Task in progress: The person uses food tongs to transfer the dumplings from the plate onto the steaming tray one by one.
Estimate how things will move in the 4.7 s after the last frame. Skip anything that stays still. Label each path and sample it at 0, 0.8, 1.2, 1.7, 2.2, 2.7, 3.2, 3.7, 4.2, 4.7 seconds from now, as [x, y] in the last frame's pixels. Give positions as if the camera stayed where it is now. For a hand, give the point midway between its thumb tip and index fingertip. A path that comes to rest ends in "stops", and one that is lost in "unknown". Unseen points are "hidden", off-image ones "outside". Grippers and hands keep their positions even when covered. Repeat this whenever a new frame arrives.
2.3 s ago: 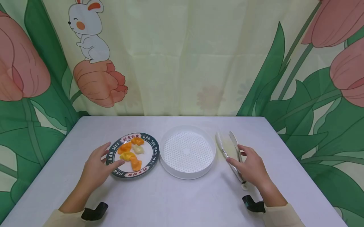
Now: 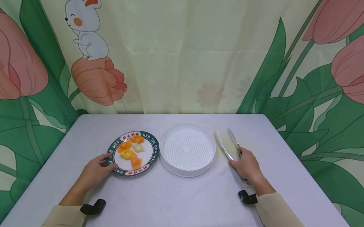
metal food tongs: [231, 153] [231, 146] [229, 144] [223, 141] [213, 141] [203, 143] [190, 146] [176, 153] [167, 152] [161, 150]
right hand: [237, 155] [239, 148] [234, 148] [232, 147] [221, 146] [213, 146] [201, 150] [186, 156] [176, 155] [169, 153]

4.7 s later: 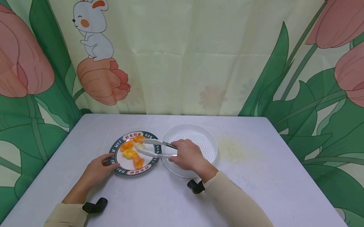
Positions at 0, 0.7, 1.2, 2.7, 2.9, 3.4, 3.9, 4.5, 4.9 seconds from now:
metal food tongs: [163, 150] [158, 151] [157, 149] [200, 138] [206, 139] [213, 140] [213, 140] [194, 144] [177, 152]
pale white dumpling: [140, 146] [141, 147] [139, 147] [177, 129] [183, 130] [193, 131] stops
right hand: [171, 153] [167, 154] [166, 153] [209, 142] [214, 143] [222, 144] [223, 144] [204, 148] [189, 156]

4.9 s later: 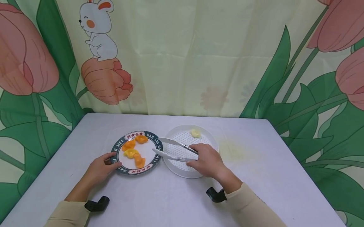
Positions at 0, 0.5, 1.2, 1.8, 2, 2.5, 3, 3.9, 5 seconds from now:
metal food tongs: [179, 152] [165, 161] [158, 168] [155, 167] [156, 166] [159, 164] [167, 153] [199, 140] [200, 142]
orange dumpling: [139, 161] [139, 161] [139, 161] [139, 161] [140, 160] [143, 156] [148, 142] [183, 129] [187, 132]
right hand: [190, 156] [176, 168] [167, 174] [163, 174] [164, 174] [167, 171] [176, 159] [207, 147] [208, 147]

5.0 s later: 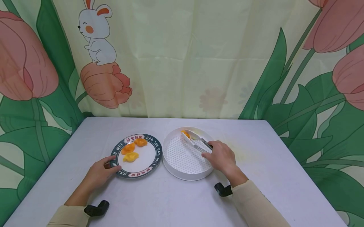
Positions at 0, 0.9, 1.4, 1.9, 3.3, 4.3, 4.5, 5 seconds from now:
metal food tongs: [199, 144] [187, 145] [173, 153] [162, 157] [153, 161] [155, 159] [158, 157] [165, 155]
yellow dumpling: [131, 157] [131, 157] [131, 157] [131, 157] [131, 157] [134, 153] [137, 151] [142, 146]
right hand: [207, 149] [194, 151] [181, 159] [171, 162] [160, 164] [164, 163] [167, 161] [174, 160]

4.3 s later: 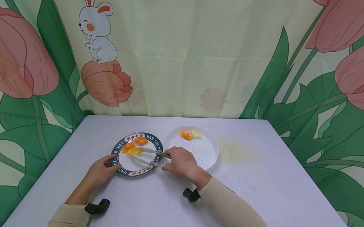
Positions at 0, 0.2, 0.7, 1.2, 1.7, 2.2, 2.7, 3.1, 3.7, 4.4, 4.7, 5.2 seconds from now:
metal food tongs: [155, 158] [159, 156] [166, 154] [173, 153] [186, 150] [195, 150] [198, 148] [198, 148] [197, 146] [173, 142] [166, 143] [163, 143]
yellow dumpling: [135, 152] [137, 149] [143, 145] [151, 141] [165, 136] [177, 136] [181, 137] stops
right hand: [164, 162] [167, 161] [174, 159] [182, 157] [194, 155] [204, 155] [206, 154] [207, 154] [206, 152] [181, 148] [173, 149] [169, 148]

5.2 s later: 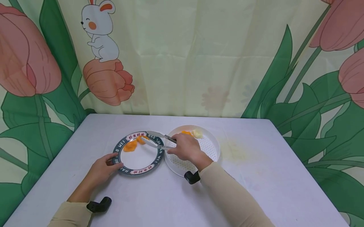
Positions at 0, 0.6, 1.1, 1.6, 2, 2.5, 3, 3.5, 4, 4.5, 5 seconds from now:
metal food tongs: [165, 143] [162, 143] [159, 144] [162, 144] [170, 143] [184, 145] [194, 146] [197, 148] [196, 150] [197, 149] [194, 146]
orange dumpling: [142, 139] [142, 139] [143, 139] [143, 137] [150, 135] [163, 134] [174, 135] [177, 137] [177, 140] stops
right hand: [171, 148] [169, 149] [167, 149] [169, 149] [179, 148] [193, 149] [204, 152] [206, 153] [205, 155] [206, 154] [204, 151]

